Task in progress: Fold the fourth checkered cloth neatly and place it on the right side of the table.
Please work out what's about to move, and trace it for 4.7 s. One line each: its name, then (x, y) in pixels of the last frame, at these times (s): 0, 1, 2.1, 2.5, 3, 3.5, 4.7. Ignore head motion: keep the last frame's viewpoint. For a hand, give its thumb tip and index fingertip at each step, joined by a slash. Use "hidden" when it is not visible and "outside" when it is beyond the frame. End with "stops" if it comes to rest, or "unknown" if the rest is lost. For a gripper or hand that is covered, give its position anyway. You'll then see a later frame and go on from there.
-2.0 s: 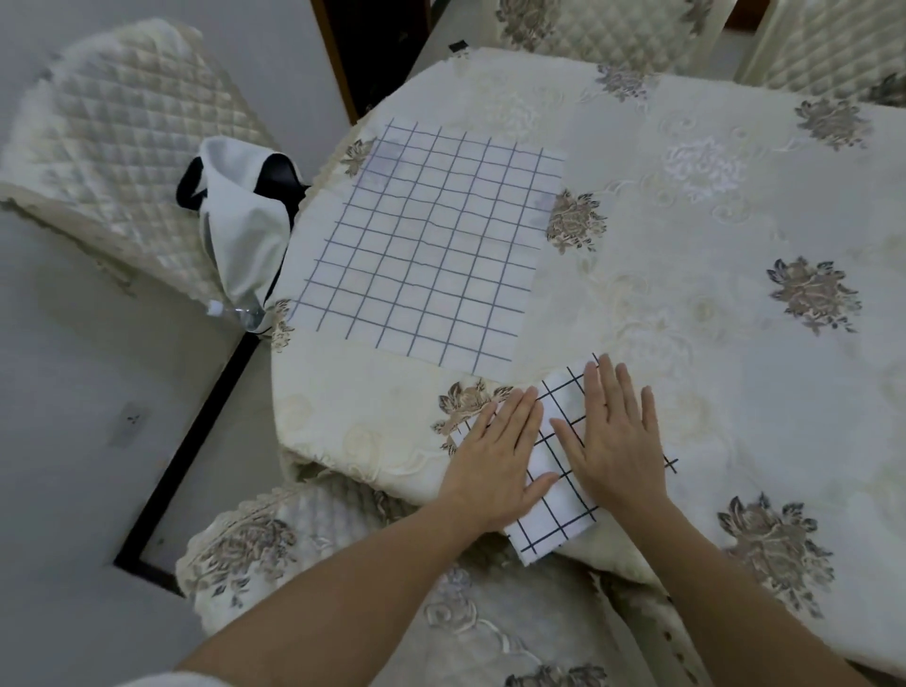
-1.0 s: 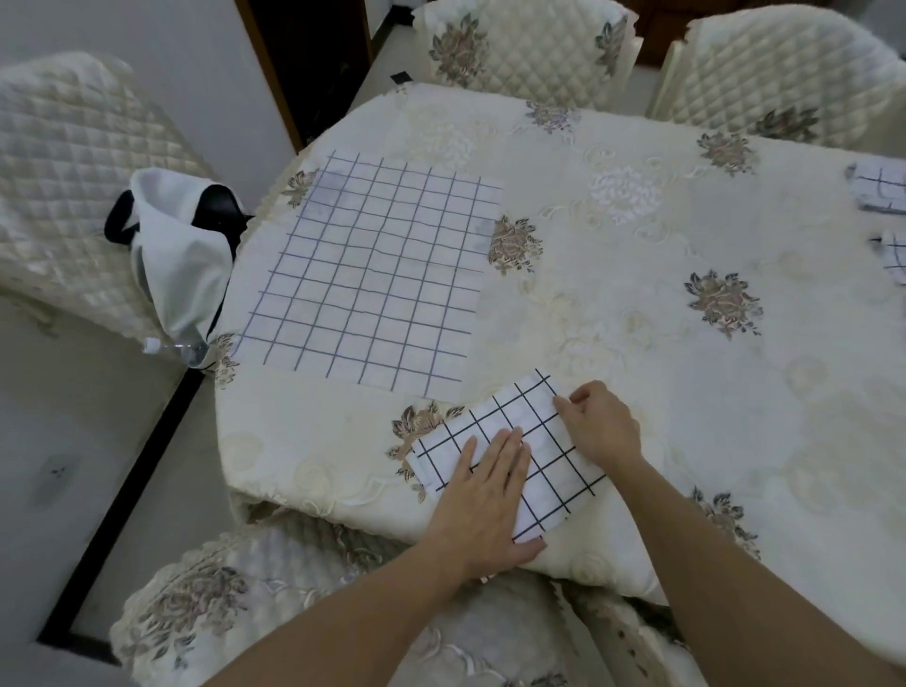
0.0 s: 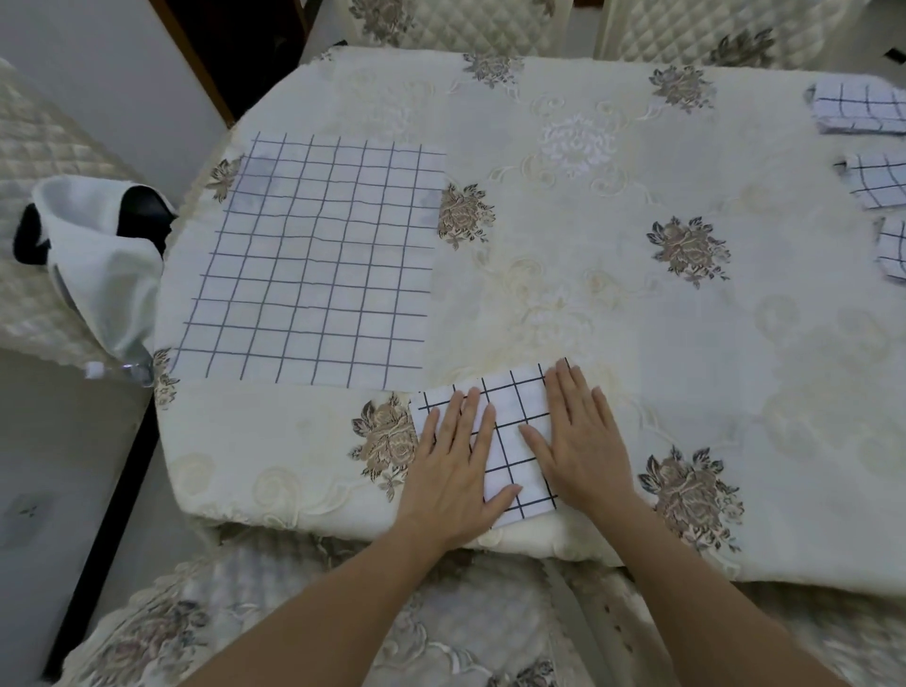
white checkered cloth: (507, 448) (513, 453) (552, 445) (551, 436) (550, 435) (525, 439) (511, 448)
left hand: (516, 479)/(484, 407) (529, 418)/(540, 390) (600, 380)/(623, 370) (555, 485)/(583, 478) (562, 491)/(589, 484) (540, 513)/(545, 478) (441, 511)/(458, 455)
right hand: (527, 425)/(555, 373) (621, 445)/(640, 420) (651, 418)/(657, 429) (647, 419)/(651, 427) (641, 407)/(628, 406) (563, 469)/(557, 452) (498, 497)/(499, 480)

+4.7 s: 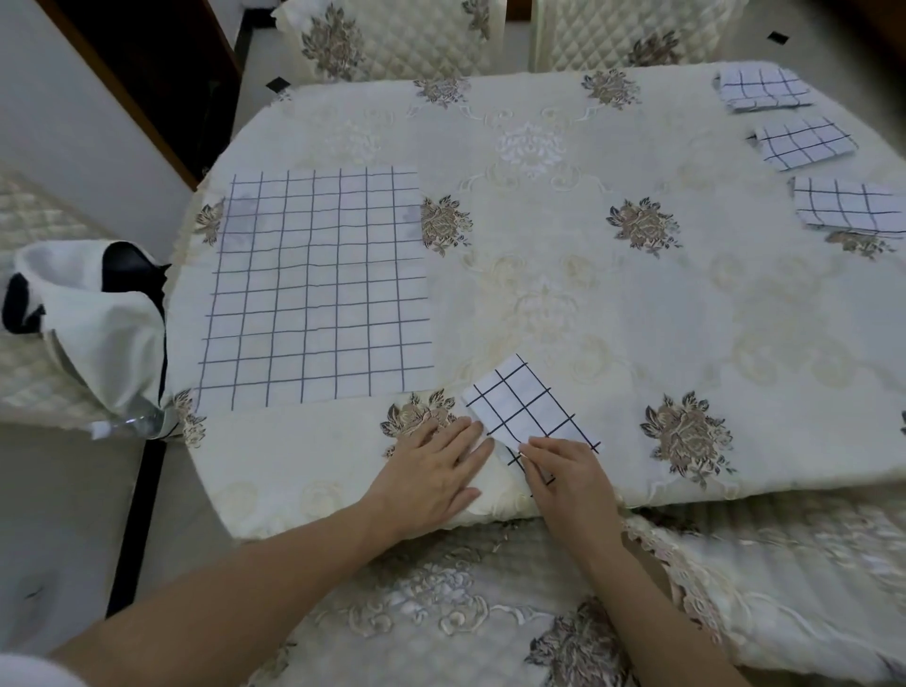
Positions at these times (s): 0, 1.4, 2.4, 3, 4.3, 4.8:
white checkered cloth: (529, 421) (540, 426) (531, 428) (534, 429) (745, 374) outside
left hand: (479, 487)/(483, 437) (524, 429)/(551, 383) (525, 428)/(548, 382) (517, 410)/(522, 357) (695, 328)/(679, 363) outside
right hand: (527, 466)/(524, 451) (492, 404)/(535, 375) (521, 442)/(576, 418) (533, 431)/(577, 417) (787, 380)/(771, 378) outside

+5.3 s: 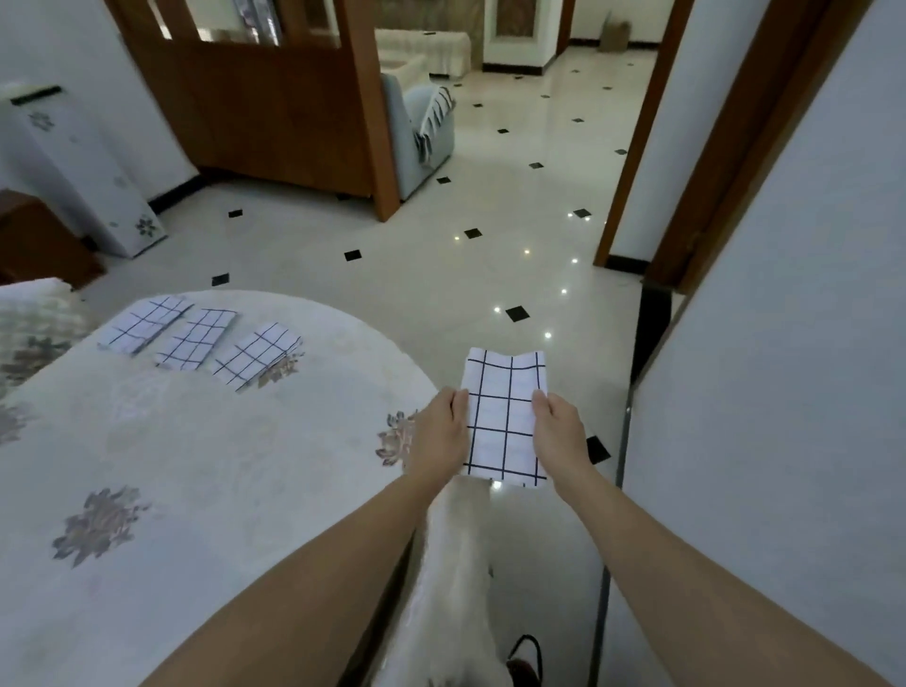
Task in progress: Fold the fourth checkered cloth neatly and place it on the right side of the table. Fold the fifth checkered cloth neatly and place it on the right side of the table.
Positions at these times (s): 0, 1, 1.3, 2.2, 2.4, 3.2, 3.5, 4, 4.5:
white checkered cloth: (504, 416) (542, 272) (510, 225) (326, 213) (307, 248) (314, 340) (307, 347) (309, 360) (311, 350)
left hand: (461, 392)/(463, 423) (512, 264)/(512, 278) (483, 221)/(485, 235) (298, 241)/(315, 247) (286, 294)/(305, 295) (316, 391)/(332, 377) (313, 395)/(327, 390) (318, 402)/(330, 401) (310, 417)/(333, 414)
right hand: (541, 393)/(543, 422) (566, 266)/(559, 282) (529, 220)/(528, 235) (312, 218)/(326, 237) (281, 261)/(304, 266) (278, 366)/(301, 358) (272, 370)/(293, 358) (281, 378)/(296, 375) (272, 373)/(270, 379)

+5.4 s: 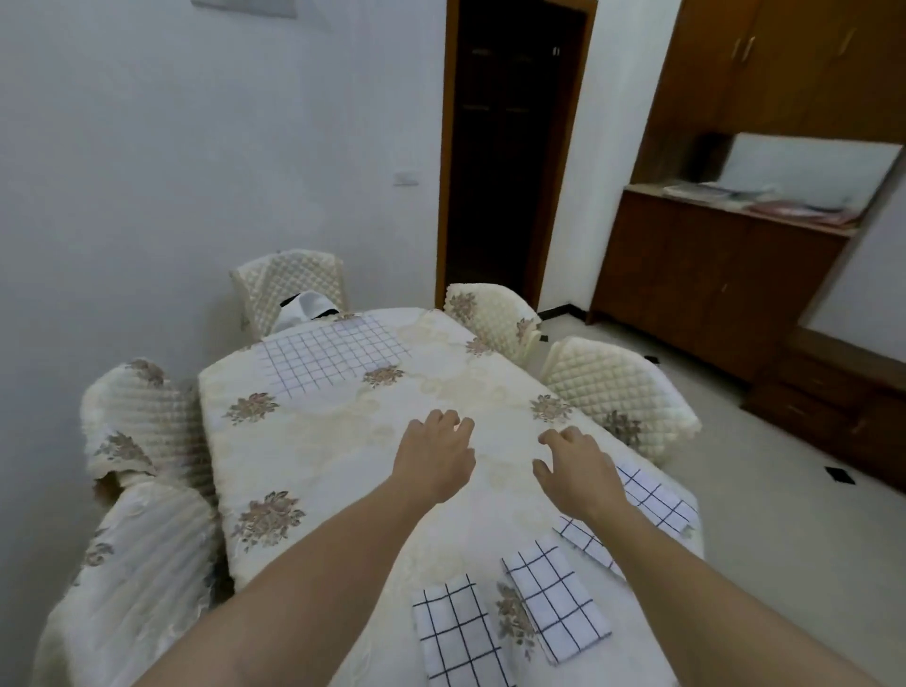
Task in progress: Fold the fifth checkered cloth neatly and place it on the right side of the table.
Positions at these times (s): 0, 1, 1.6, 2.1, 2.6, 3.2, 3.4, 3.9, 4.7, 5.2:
left hand: (471, 443)/(464, 422) (886, 530)/(851, 498) outside/(894, 454) (857, 381)/(825, 373) (785, 338)/(767, 330) (708, 287)/(691, 284) (679, 286)/(663, 284) (592, 258)/(578, 256) (501, 243)/(491, 244) (462, 240)/(452, 241)
right hand: (537, 455)/(542, 435) outside outside (889, 395)/(886, 385) (806, 345)/(801, 338) (722, 292)/(713, 288) (692, 288)/(682, 285) (604, 261)/(595, 257) (507, 244)/(499, 243) (464, 244)/(455, 243)

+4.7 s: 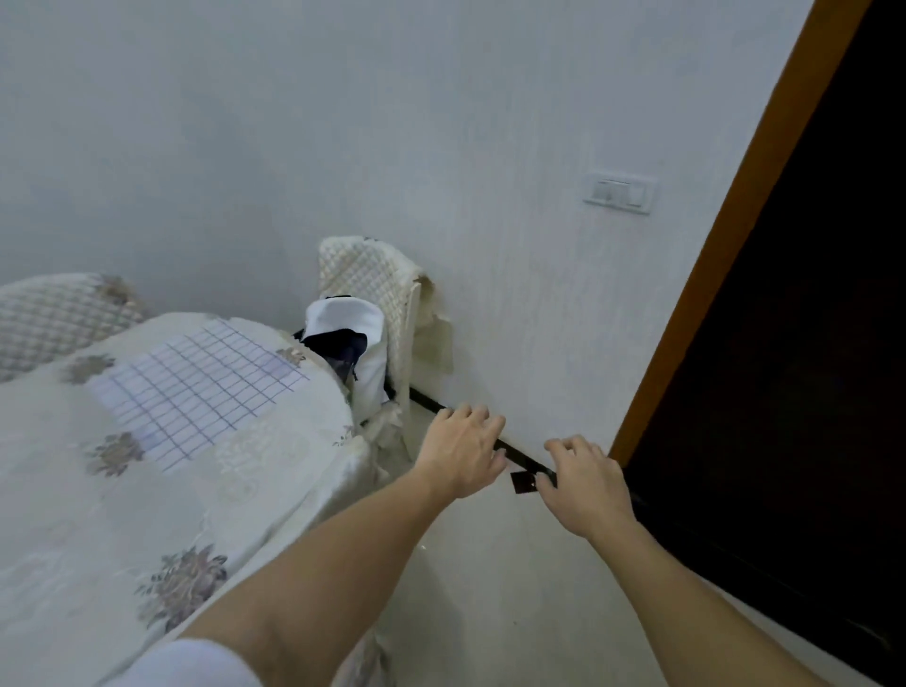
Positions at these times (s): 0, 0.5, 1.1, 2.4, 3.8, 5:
white checkered cloth: (200, 388) (200, 388) (200, 388) (195, 377) (243, 424) (241, 450)
left hand: (504, 450)/(490, 430) (428, 368)/(414, 354) (273, 345)/(257, 334) (202, 444)/(195, 440) (258, 466)/(269, 485) (147, 469)/(145, 482)
right hand: (539, 468)/(546, 446) (453, 379)/(454, 364) (298, 350)/(294, 338) (265, 404)/(257, 398) (346, 422)/(324, 427) (238, 397)/(249, 394)

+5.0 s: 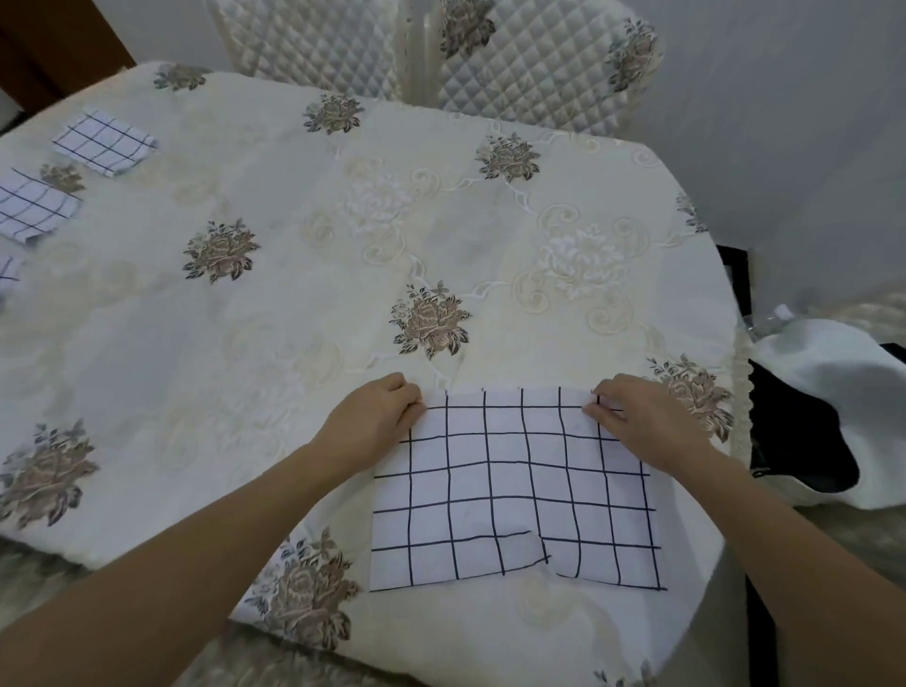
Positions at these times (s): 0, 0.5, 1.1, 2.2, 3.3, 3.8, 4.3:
white checkered cloth: (514, 484) (514, 484) (519, 506) (523, 510) (507, 477) (514, 481) (501, 484)
left hand: (418, 402)/(405, 411) (430, 443)/(422, 411) (448, 585)/(441, 509) (441, 570)/(425, 504) (487, 491)/(467, 425) (496, 533)/(487, 462) (449, 488)/(435, 453)
right hand: (588, 408)/(604, 419) (599, 420)/(609, 393) (604, 577)/(596, 518) (606, 571)/(614, 498) (559, 452)/(574, 402) (487, 501)/(513, 445) (577, 470)/(614, 438)

